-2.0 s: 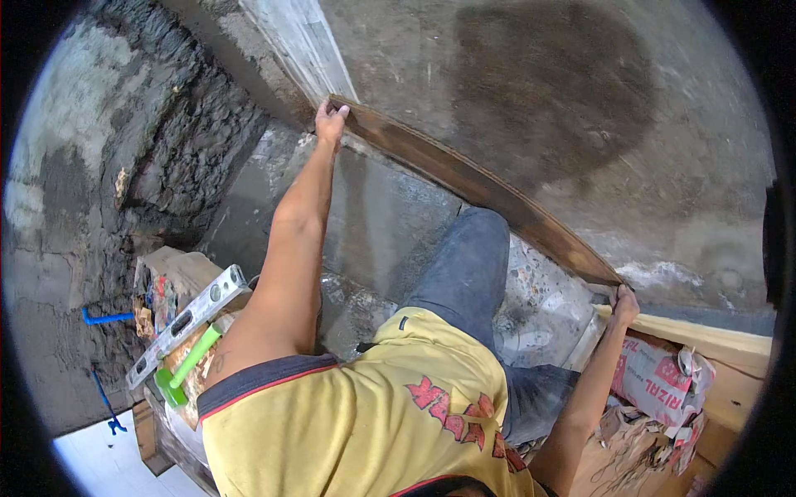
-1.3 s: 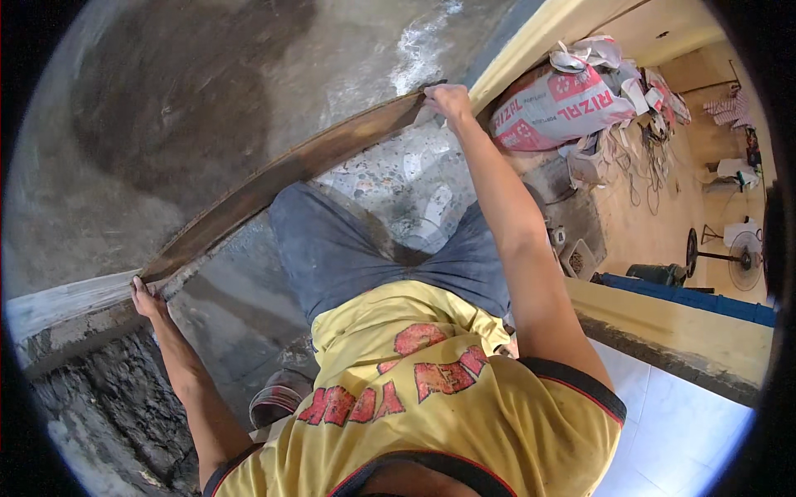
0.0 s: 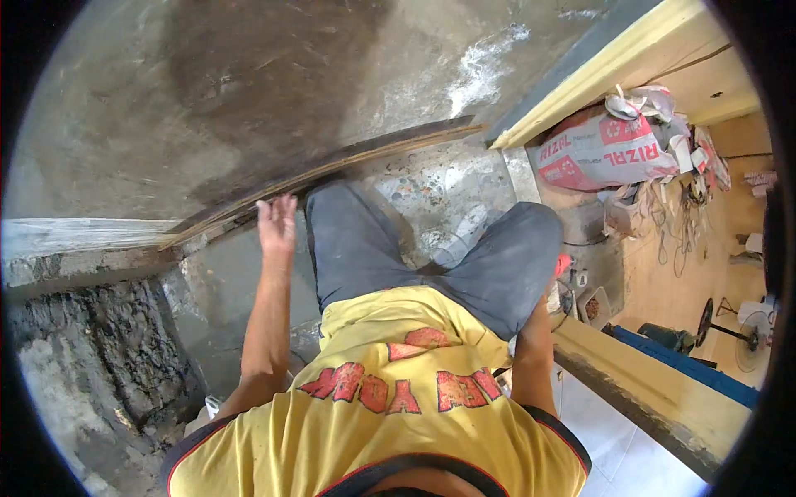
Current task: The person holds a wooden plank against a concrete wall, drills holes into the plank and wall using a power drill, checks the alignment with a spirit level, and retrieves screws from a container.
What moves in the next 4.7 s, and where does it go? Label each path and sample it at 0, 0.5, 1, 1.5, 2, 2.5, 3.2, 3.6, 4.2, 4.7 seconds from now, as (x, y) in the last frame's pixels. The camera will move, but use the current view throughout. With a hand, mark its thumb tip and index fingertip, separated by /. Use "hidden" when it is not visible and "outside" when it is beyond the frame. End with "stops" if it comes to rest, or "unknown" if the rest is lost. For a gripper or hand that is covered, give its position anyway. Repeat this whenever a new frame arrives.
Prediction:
long brown wooden plank: (313, 171) (316, 169) (313, 170) (311, 169) (314, 169) (314, 165) (313, 166) (314, 164) (335, 151) (328, 157)
red power drill: (561, 265) (566, 262) (669, 242) (725, 234) (479, 235) (436, 223) (434, 223) (426, 222) stops
left hand: (249, 208)/(265, 203) (315, 157)/(326, 160) (314, 159)/(320, 164) (304, 154)/(315, 162) (302, 153)/(313, 162) (304, 153)/(316, 162) (302, 153)/(316, 164) (307, 151)/(316, 162) (409, 128)/(418, 114) (403, 130)/(419, 116)
right hand: (531, 261)/(541, 262) (552, 264)/(562, 263) (645, 266)/(648, 251) (692, 228)/(709, 218) (465, 267)/(460, 242) (431, 253)/(420, 235) (430, 253)/(418, 234) (419, 243)/(411, 235) stops

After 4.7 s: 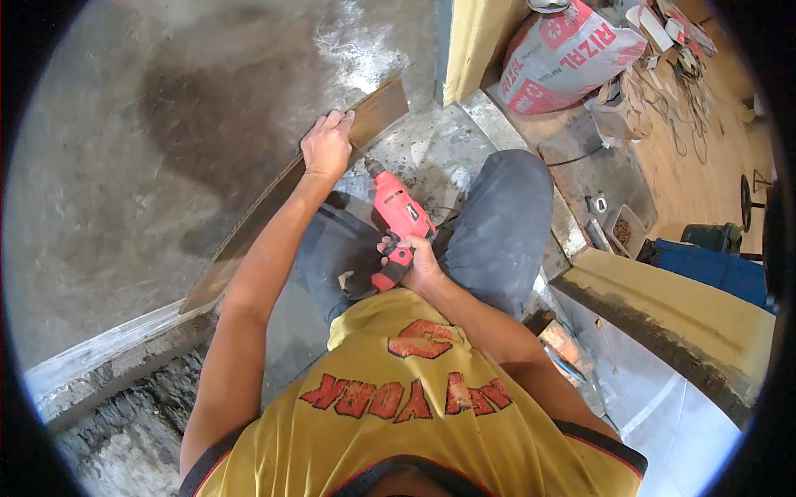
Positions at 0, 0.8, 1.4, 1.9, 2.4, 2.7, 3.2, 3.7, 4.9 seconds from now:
long brown wooden plank: (286, 186) (281, 193) (285, 192) (281, 202) (283, 205) (285, 202) (281, 211) (281, 199) (301, 182)
left hand: (341, 131)/(351, 110) (321, 151)/(325, 135) (323, 149)/(328, 134) (282, 196)/(279, 188) (194, 303)/(188, 304) (195, 300)/(191, 300) (192, 302)/(190, 303) (270, 235)/(277, 238) (390, 79)/(384, 77)
right hand: (401, 240)/(392, 230) (402, 238)/(393, 230) (405, 241)/(394, 230) (418, 234)/(407, 229) (421, 228)/(408, 219) (423, 225)/(409, 217) (424, 226)/(408, 217) (410, 232)/(399, 224) (401, 235)/(390, 225)

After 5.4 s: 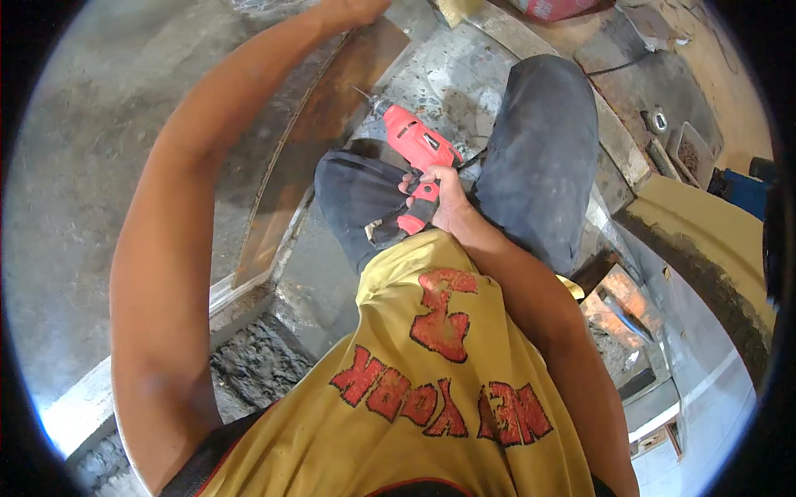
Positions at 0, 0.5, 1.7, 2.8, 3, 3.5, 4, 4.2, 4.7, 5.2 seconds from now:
long brown wooden plank: (311, 137) (308, 141) (299, 148) (294, 152) stops
left hand: (370, 9)/(364, 10) (372, 10)/(369, 8) (383, 147)/(393, 144) (287, 135)/(323, 127) stops
right hand: (425, 174)/(413, 165) (425, 174)/(412, 165) (427, 176)/(416, 172) (435, 172)/(421, 167) (438, 172)/(424, 164) (437, 173)/(430, 168) (431, 172)/(423, 167) stops

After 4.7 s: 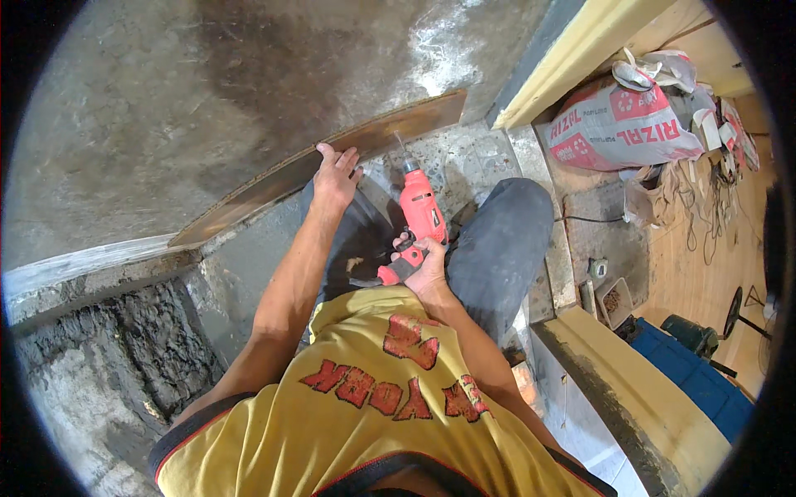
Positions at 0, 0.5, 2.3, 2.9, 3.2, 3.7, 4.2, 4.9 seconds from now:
long brown wooden plank: (316, 157) (315, 157) (317, 162) (331, 149) (321, 151) (332, 148) (323, 151) (319, 159)
red power drill: (423, 211) (422, 210) (490, 206) (462, 191) stops
left hand: (319, 140)/(341, 150) (320, 140)/(343, 150) (322, 139)/(348, 148) (314, 131)/(341, 140) (299, 134)/(317, 147) (300, 128)/(322, 143) (289, 138)/(307, 150) (318, 154)/(327, 150)
right hand: (419, 239)/(410, 230) (419, 238)/(413, 229) (474, 224)/(472, 206) (447, 198)/(445, 195) (469, 176)/(476, 177) (604, 295)/(604, 300) (604, 305)/(599, 306) (602, 285)/(604, 290)

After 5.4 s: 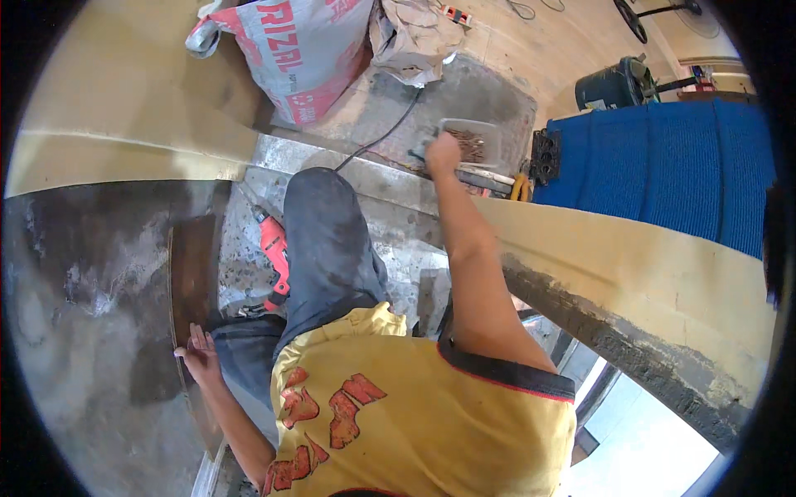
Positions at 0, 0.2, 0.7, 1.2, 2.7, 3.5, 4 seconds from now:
long brown wooden plank: (193, 333) (188, 345) (190, 342) (191, 340) (193, 335) (189, 339) (192, 350)
plastic container of nails: (469, 143) (432, 142) (446, 138) stops
left hand: (171, 345)/(189, 326) (169, 359)/(185, 341) (170, 352)/(180, 338) (171, 348)/(180, 334) (172, 345)/(181, 333) (177, 342)/(187, 325) (178, 338)/(188, 321)
right hand: (436, 138)/(440, 139) (429, 121)/(433, 124) (437, 138)/(444, 140) (424, 146)/(422, 141) (446, 147)/(451, 143) (251, 253)/(251, 255) (209, 276)/(213, 282)

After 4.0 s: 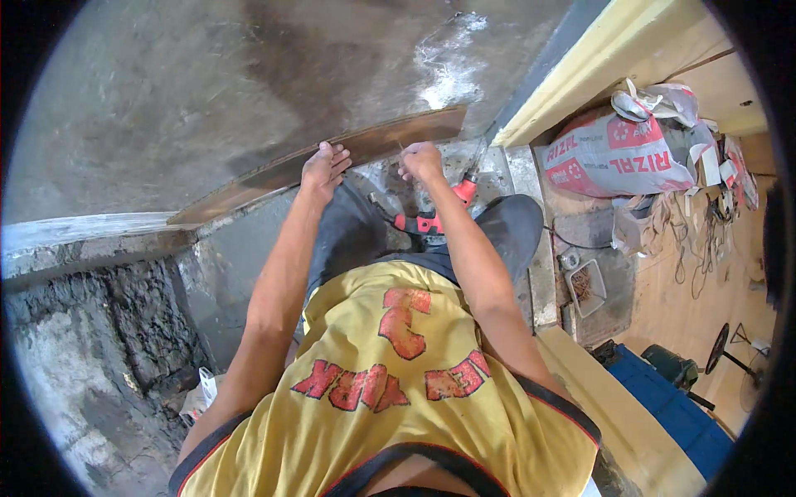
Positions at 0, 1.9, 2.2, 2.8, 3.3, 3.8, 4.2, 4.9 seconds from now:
long brown wooden plank: (317, 157) (342, 153) (337, 155) (326, 154) (323, 156) stops
claw hammer: hidden (569, 337) (571, 338) (590, 314) (607, 269) (451, 193) (439, 159) (428, 158)
left hand: (327, 138)/(345, 143) (343, 121)/(380, 136) (329, 122)/(369, 134) (346, 122)/(386, 135) (353, 130)/(402, 138) (365, 131)/(412, 139) (369, 131)/(415, 136) (369, 132)/(396, 142)
right hand: (409, 152)/(402, 158) (576, 318)/(571, 317) (573, 312)/(570, 312) (592, 287)/(587, 286) (600, 254)/(599, 252) (465, 202)/(466, 186) (448, 173)/(449, 165) (443, 183)/(444, 172)

